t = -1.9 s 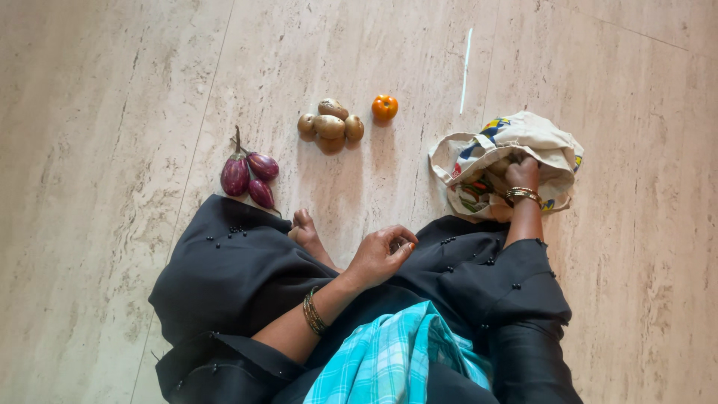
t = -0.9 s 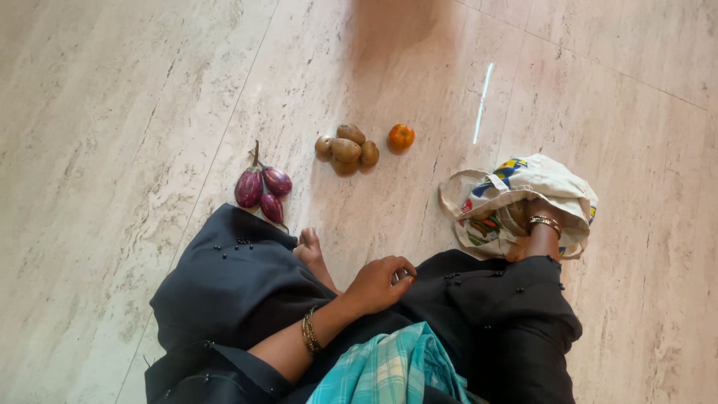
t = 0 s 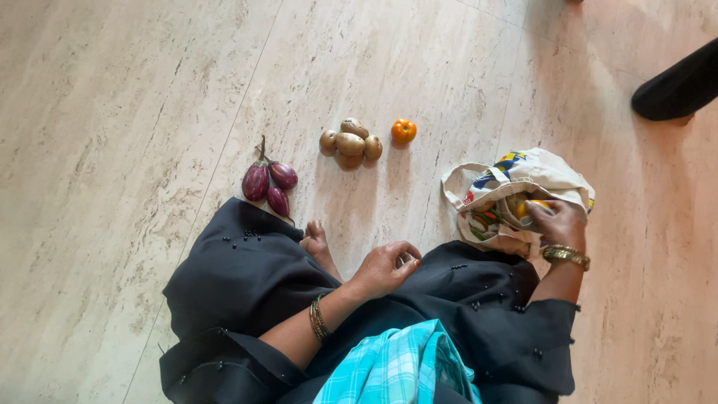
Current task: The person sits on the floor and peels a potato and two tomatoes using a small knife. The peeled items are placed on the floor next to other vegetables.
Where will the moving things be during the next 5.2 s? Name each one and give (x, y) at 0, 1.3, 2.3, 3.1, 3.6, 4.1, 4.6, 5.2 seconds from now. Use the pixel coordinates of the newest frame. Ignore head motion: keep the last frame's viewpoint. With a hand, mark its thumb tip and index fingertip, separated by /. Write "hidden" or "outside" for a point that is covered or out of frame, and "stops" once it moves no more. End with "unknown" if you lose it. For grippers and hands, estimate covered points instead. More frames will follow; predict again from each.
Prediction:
orange-yellow tomato: (536, 208) (384, 234) (381, 228) (384, 232) (381, 230) (383, 229) (386, 230) (389, 226)
small grey cloth: (402, 260) (408, 230) (404, 229) (408, 224) (408, 229) (407, 229) (409, 229) (413, 225)
left hand: (417, 262)/(417, 254) (393, 232)/(391, 221) (372, 217)/(381, 213) (379, 221)/(387, 216) (379, 221)/(384, 215) (388, 228)/(387, 211) (398, 238)/(389, 215) (394, 229)/(388, 207)
right hand: (526, 205)/(536, 206) (402, 230)/(396, 222) (393, 231)/(395, 223) (401, 226)/(401, 212) (397, 226)/(395, 216) (394, 229)/(396, 214) (399, 224)/(397, 215) (401, 221)/(401, 207)

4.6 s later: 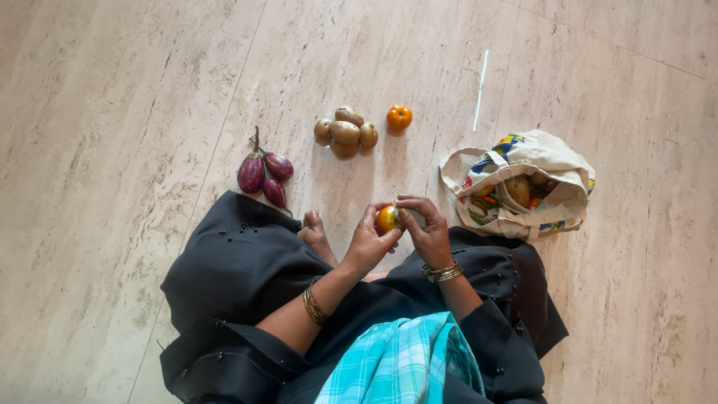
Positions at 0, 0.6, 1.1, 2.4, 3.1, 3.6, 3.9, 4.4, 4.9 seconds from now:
orange-yellow tomato: (388, 220) (391, 215) (395, 217) (386, 208) (386, 207) (387, 210) (387, 209) (390, 210) (381, 206)
left hand: (401, 227)/(391, 205) (397, 218)/(390, 196) (400, 219)/(395, 199) (398, 217)/(386, 188) (397, 215)/(386, 191) (397, 219)/(390, 191) (394, 215)/(381, 192) (395, 216)/(383, 193) (383, 204)/(376, 193)

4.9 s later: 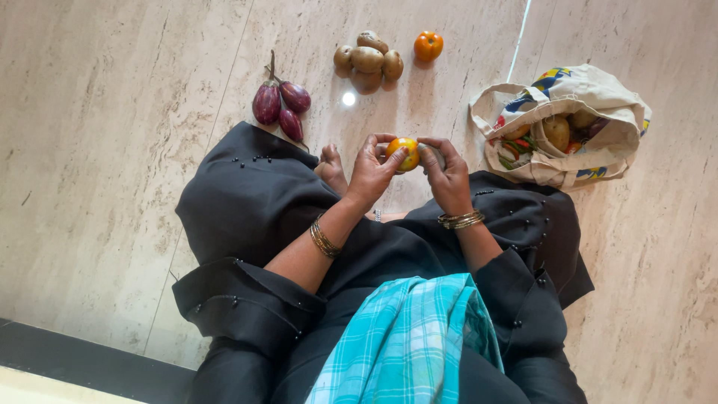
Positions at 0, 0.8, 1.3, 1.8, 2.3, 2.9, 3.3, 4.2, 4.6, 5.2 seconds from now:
orange-yellow tomato: (403, 154) (399, 155) (410, 159) (405, 152) (412, 158) (406, 166) (408, 157) (435, 154) (426, 159) (416, 123)
small grey cloth: (431, 157) (424, 158) (436, 163) (431, 162) (433, 162) (426, 163) (430, 158) (447, 177) (445, 171) (445, 122)
left hand: (405, 152)/(398, 139) (403, 153)/(397, 136) (413, 163)/(404, 144) (409, 158)/(401, 135) (415, 166)/(407, 136) (408, 161)/(411, 147) (416, 154)/(405, 139) (439, 165)/(434, 132) (423, 160)/(421, 133) (422, 129)/(414, 98)
right hand: (423, 150)/(418, 141) (420, 165)/(417, 139) (432, 159)/(427, 147) (425, 162)/(423, 151) (442, 152)/(433, 138) (427, 164)/(419, 152) (432, 164)/(425, 149) (463, 153)/(448, 134) (452, 157)/(443, 133) (442, 137)/(440, 107)

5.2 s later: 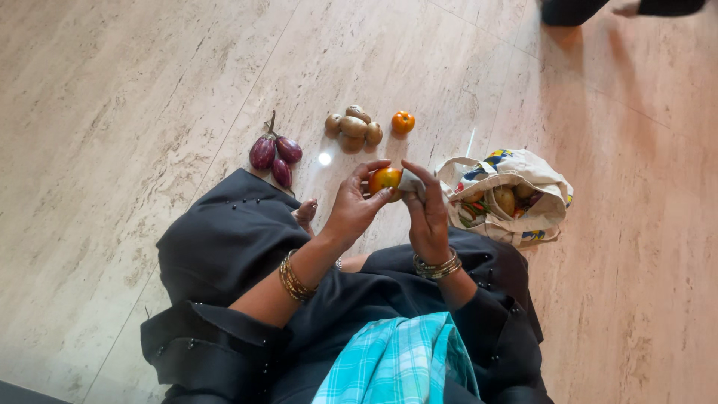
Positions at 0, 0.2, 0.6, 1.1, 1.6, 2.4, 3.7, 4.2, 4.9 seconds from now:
orange-yellow tomato: (386, 183) (380, 179) (365, 191) (367, 189) (362, 182) (354, 189) (348, 198) (355, 206) (351, 201)
small grey cloth: (411, 184) (402, 178) (379, 182) (379, 180) (377, 175) (374, 188) (361, 196) (371, 202) (365, 194)
left hand: (391, 188)/(385, 163) (384, 185)/(372, 159) (368, 188)/(365, 173) (378, 195)/(368, 176) (375, 190)/(362, 170) (355, 176)/(361, 175) (339, 170)/(351, 169) (359, 169)/(361, 166) (338, 165)/(351, 171)
right hand: (408, 196)/(407, 171) (400, 185)/(397, 166) (384, 190)/(376, 177) (385, 192)/(386, 177) (385, 190)/(381, 178) (368, 196)/(370, 183) (363, 204)/(357, 194) stops

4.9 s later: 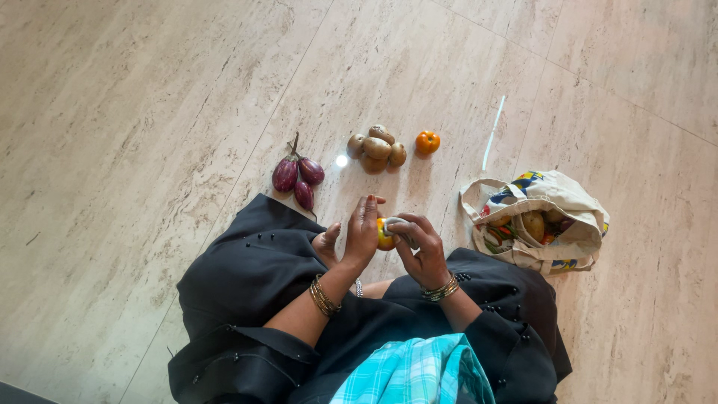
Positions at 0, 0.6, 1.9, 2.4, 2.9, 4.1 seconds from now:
orange-yellow tomato: (384, 233) (390, 239) (400, 217) (402, 220) (392, 220) (391, 217)
small grey cloth: (399, 230) (409, 233) (421, 221) (420, 224) hidden (410, 218)
left hand: (372, 199)/(383, 203) (384, 203)/(386, 206) (403, 220)/(395, 202) (407, 221)/(397, 208) (403, 228)/(396, 207) (398, 217)/(393, 204)
right hand: (396, 235)/(393, 225) (398, 228)/(395, 217) (421, 216)/(416, 204) (422, 216)/(412, 204) (403, 224)/(400, 209) (407, 223)/(404, 202)

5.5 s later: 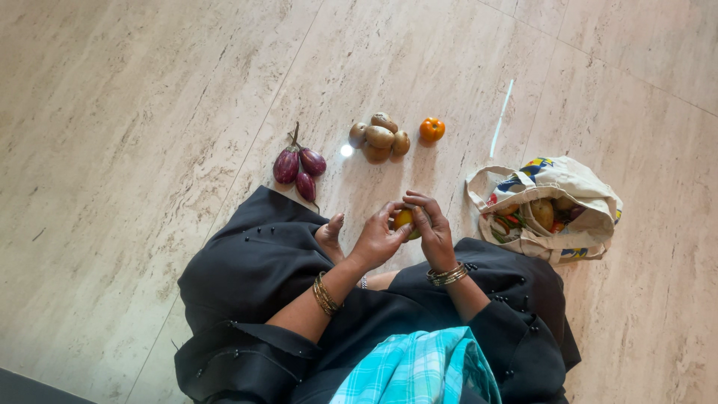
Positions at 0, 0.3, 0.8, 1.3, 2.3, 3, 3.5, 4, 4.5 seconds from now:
orange-yellow tomato: (406, 223) (394, 207) (398, 203) (392, 214) (396, 225) (399, 215) (402, 216) stops
small grey cloth: hidden (412, 210) (418, 211) (405, 216) (402, 207) (412, 216) (413, 217) (414, 219) (412, 233)
left hand: (411, 223)/(405, 203) (400, 213)/(384, 190) (399, 207)/(385, 186) (382, 199)/(396, 197) (383, 198)/(394, 205) (410, 218)/(398, 204) (408, 228)/(401, 198) (409, 229)/(398, 207) (404, 223)/(398, 211)
right hand: (417, 210)/(407, 198) (413, 211)/(406, 195) (416, 209)/(412, 193) (401, 216)/(396, 200) (410, 209)/(396, 201) (415, 205)/(404, 194) (412, 210)/(410, 196) (413, 212)/(410, 201) (418, 217)/(411, 203)

